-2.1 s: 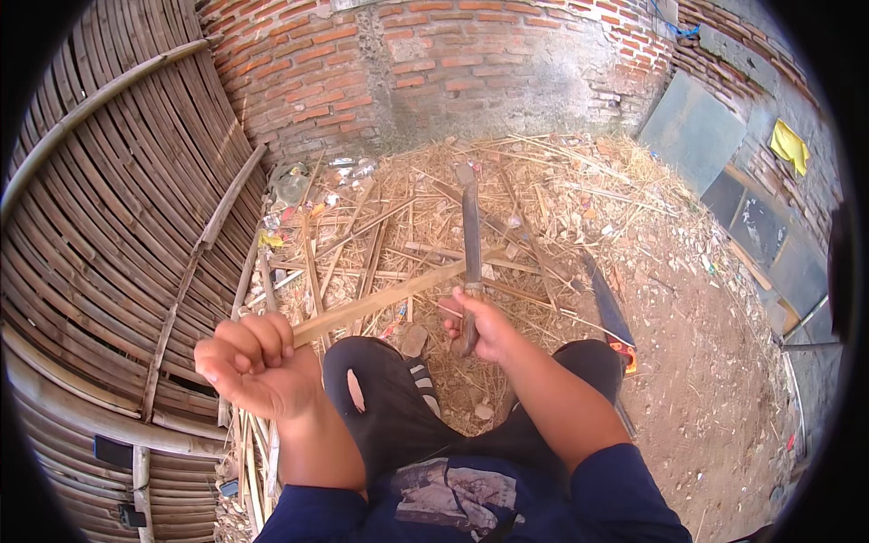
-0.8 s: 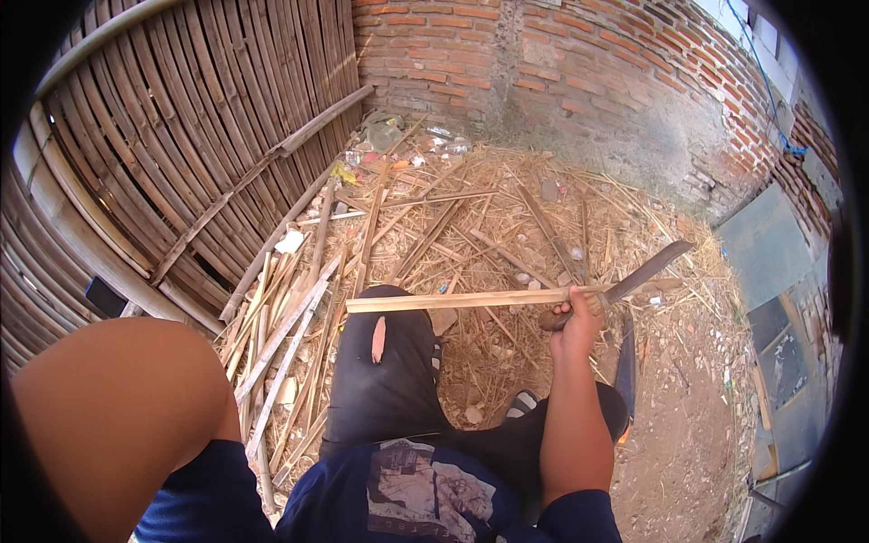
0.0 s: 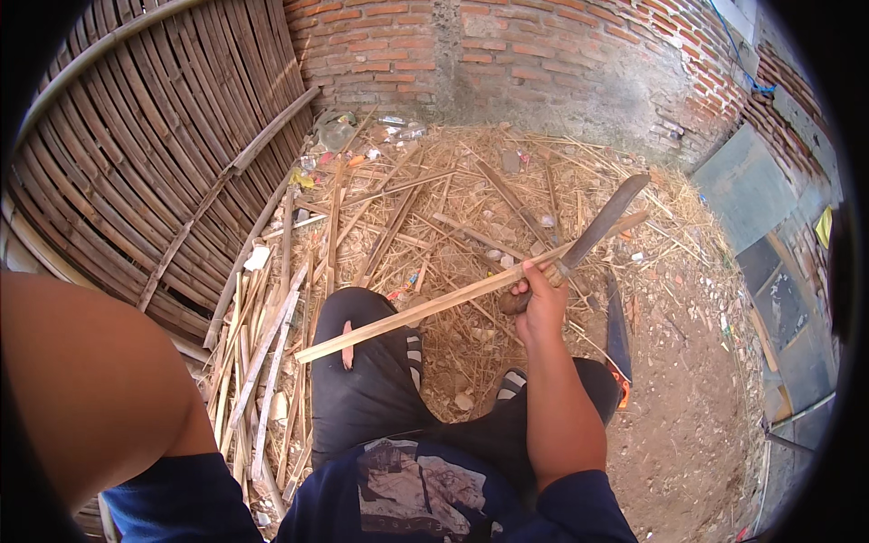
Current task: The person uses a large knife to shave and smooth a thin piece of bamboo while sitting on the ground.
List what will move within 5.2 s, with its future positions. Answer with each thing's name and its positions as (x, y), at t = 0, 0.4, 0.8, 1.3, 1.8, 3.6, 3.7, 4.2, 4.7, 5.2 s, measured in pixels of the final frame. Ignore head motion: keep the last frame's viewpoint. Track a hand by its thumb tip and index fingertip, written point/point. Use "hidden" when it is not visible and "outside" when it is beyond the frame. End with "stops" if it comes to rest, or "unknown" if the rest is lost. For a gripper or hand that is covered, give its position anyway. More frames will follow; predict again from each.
large knife with wooden handle: (578, 251) (603, 238) (575, 181) (509, 212) (519, 208) (511, 209) (435, 267) (467, 219) (528, 198) (532, 194)
pale shaved bamboo strip: (475, 289) (501, 274) (499, 242) (449, 258) (413, 274) (438, 287) (441, 274) (440, 244) (441, 261) (438, 263)
right hand: (529, 262)/(542, 265) (538, 254)/(556, 255) (517, 228)/(528, 225) (555, 264)/(562, 251) (552, 265)/(556, 252) (540, 265)/(548, 255) (501, 288)/(504, 278) (514, 275)/(524, 269) (538, 259)/(548, 252) (539, 260)/(548, 252)

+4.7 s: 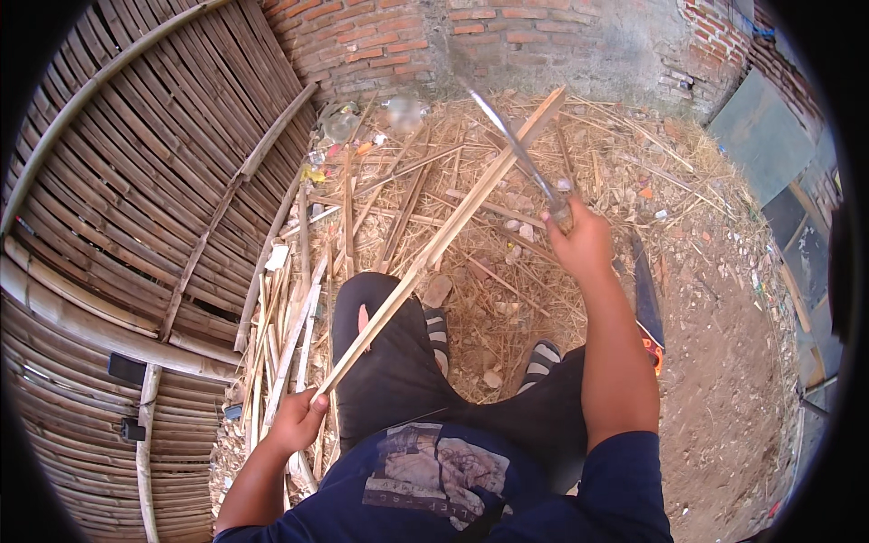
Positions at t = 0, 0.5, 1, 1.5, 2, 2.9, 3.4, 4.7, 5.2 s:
large knife with wooden handle: (524, 160) (527, 156) (480, 186) (450, 228) (425, 270) (444, 219) (558, 171) (664, 234) (665, 234)
pale shaved bamboo strip: (444, 238) (441, 240) (447, 236) (456, 242) (458, 242) (435, 207) (335, 219) hidden hidden
left hand: (326, 395)/(323, 410) (323, 390)/(311, 403) (324, 385)/(312, 397) (328, 389)/(319, 403) (328, 384)/(315, 390) (345, 366)/(350, 395) (289, 343)/(295, 366) (357, 346)/(351, 347) (362, 305)/(348, 301)
right hand: (543, 224)/(554, 215) (545, 225)/(554, 215) (531, 237)/(536, 228) (518, 249)/(525, 239) (506, 264)/(509, 251) (500, 253)/(505, 243) (566, 221)/(573, 213) (651, 240)/(654, 252) (654, 246)/(657, 255)

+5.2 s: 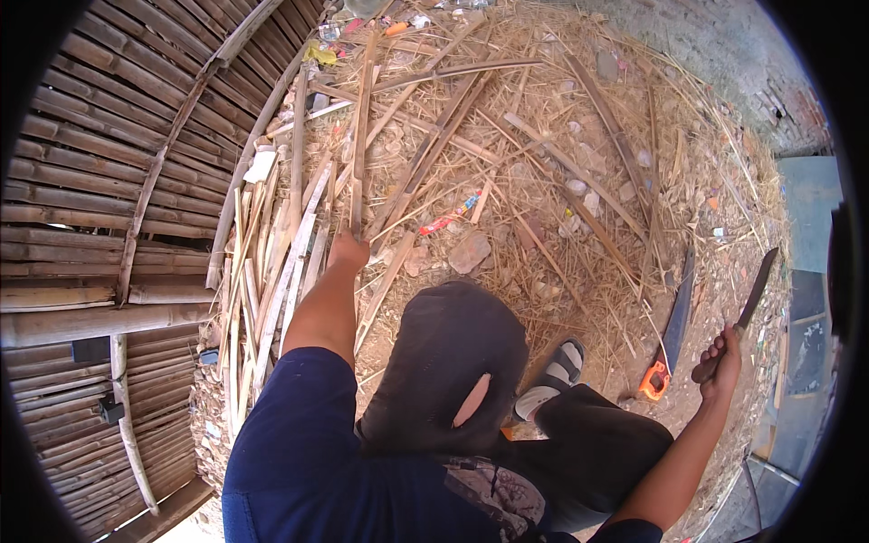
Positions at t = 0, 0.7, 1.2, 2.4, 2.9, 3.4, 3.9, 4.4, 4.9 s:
large knife with wooden handle: (744, 319) (738, 302) (734, 304) (648, 288) (647, 280) stops
dark tapered bamboo strip: (420, 155) (420, 155) (420, 155) (420, 155) (420, 155) (420, 155) (420, 155) (420, 155) (430, 138)
left hand: (365, 242)/(348, 231) (370, 255)/(370, 238) (379, 264)/(370, 241) (388, 256)/(384, 245) (386, 247)/(375, 228) (384, 245)/(376, 220) (396, 231)/(388, 216) (393, 234)/(382, 210) (382, 231)/(379, 220)
right hand: (730, 324)/(726, 332) (722, 311)/(719, 321) (717, 312)/(716, 323) (650, 319)/(656, 322) (651, 311)/(656, 313) stops

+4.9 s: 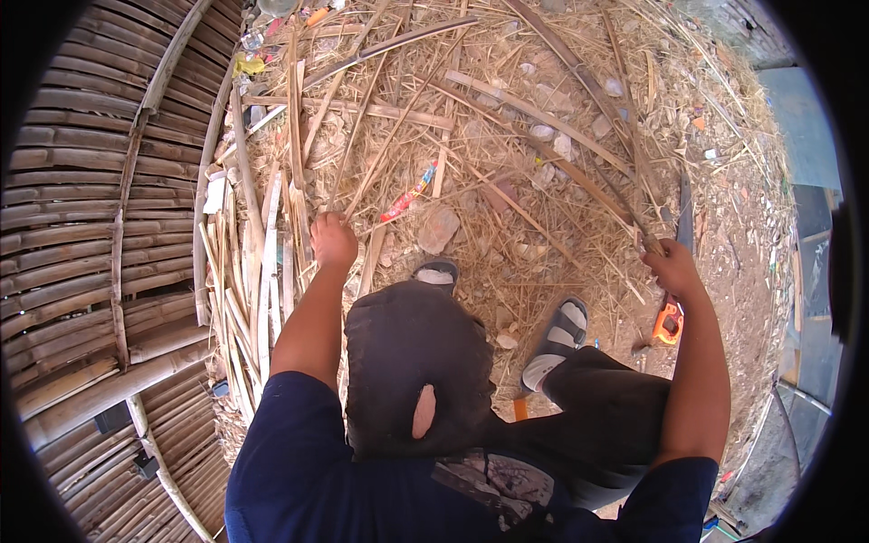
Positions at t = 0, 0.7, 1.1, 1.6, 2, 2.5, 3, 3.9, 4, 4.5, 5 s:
large knife with wooden handle: (638, 221) (642, 98) (658, 125) (729, 159) (674, 169) (647, 165) (673, 185) (528, 233) (530, 223) (528, 218) (551, 190)
dark tapered bamboo strip: (357, 125) (438, 108) (587, 202) (670, 182) (635, 194) (495, 180) (444, 156) (419, 139) (424, 138) (415, 131) (404, 129)
left hand: (344, 228)/(339, 218) (322, 175)/(319, 157) (529, 264)/(543, 231) (431, 214)/(400, 90) unknown
right hand: (646, 256)/(653, 258) (631, 203)/(642, 173) (664, 250)/(681, 201) (708, 235)/(723, 201) (659, 267)/(655, 222) (641, 245)/(643, 229) (651, 258)/(645, 246) (519, 276)/(533, 266) (522, 273)/(536, 261) (523, 268)/(535, 259) (530, 249)/(539, 238)

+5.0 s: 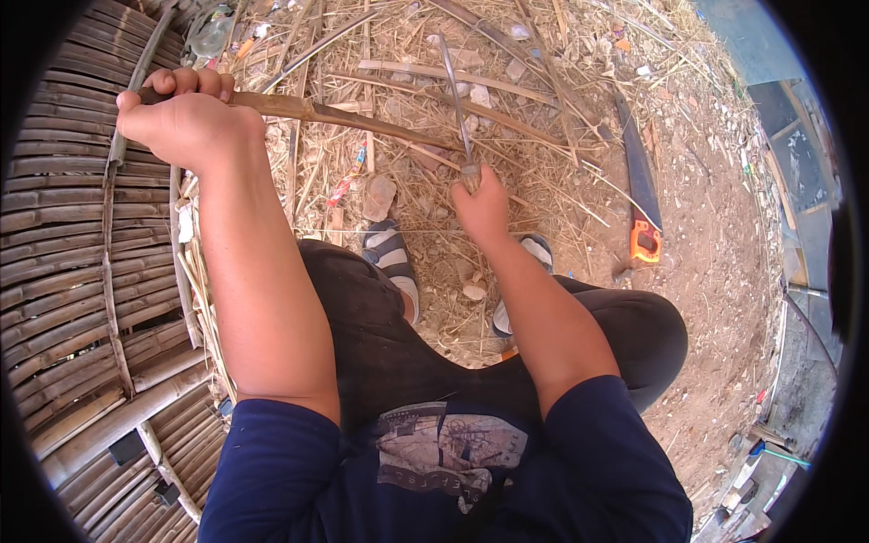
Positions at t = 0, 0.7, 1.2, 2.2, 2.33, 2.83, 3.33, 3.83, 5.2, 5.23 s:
large knife with wooden handle: (463, 129) (454, 126) (345, 124) (617, 161) (611, 156) (574, 133) (570, 149) (575, 170) (416, 77) (422, 74)
dark tapered bamboo strip: (310, 110) (307, 110) (310, 108) (150, 308) (149, 339) (232, 326) (243, 314) (243, 314) hidden hidden
broad brown bamboo strip: hidden hidden hidden hidden hidden (327, 340) (327, 340) (329, 331) (363, 219) (378, 215)
left hand: (129, 106)/(171, 89) (135, 102)/(175, 88) (138, 99)/(177, 85) (72, 478)/(82, 455) (98, 490)/(102, 470) (217, 455)/(221, 444) (322, 374)/(318, 371) (351, 350)/(339, 346) (347, 208)/(331, 177) (358, 206)/(340, 175)
right hand: (458, 187)/(467, 177) (452, 184)/(462, 175) (384, 200)/(397, 180) (625, 210)/(629, 206) (625, 208)/(629, 202) (601, 179)/(603, 166) (604, 201)/(608, 177) (607, 216)/(612, 202) (495, 174)/(494, 123) (502, 177)/(500, 128)

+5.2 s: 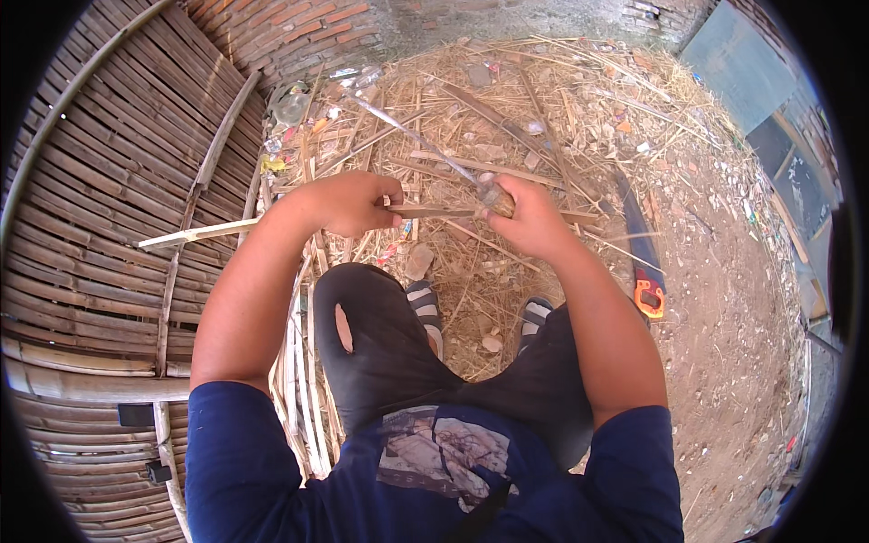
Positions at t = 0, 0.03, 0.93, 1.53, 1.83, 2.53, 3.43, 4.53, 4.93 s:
large knife with wooden handle: (441, 156) (445, 155) (552, 147) (533, 176) (518, 182) (463, 212) (471, 229) (481, 234) (468, 194)
broad brown bamboo strip: (407, 212) (415, 210) (398, 154) (365, 167) (365, 162) stops
left hand: (398, 223)/(390, 209) (404, 221)/(395, 208) (157, 197)/(189, 172) (218, 145)/(291, 126) (252, 137)/(318, 125) (251, 134)/(314, 125) (259, 126)/(321, 120) stops
right hand: (487, 215)/(487, 184) (492, 217)/(492, 188) (552, 210)/(558, 192) (537, 219)/(550, 212) (523, 217)/(540, 214) (475, 256)/(490, 247) (479, 273)/(492, 261) (480, 275)/(494, 260) (472, 254)/(481, 241)

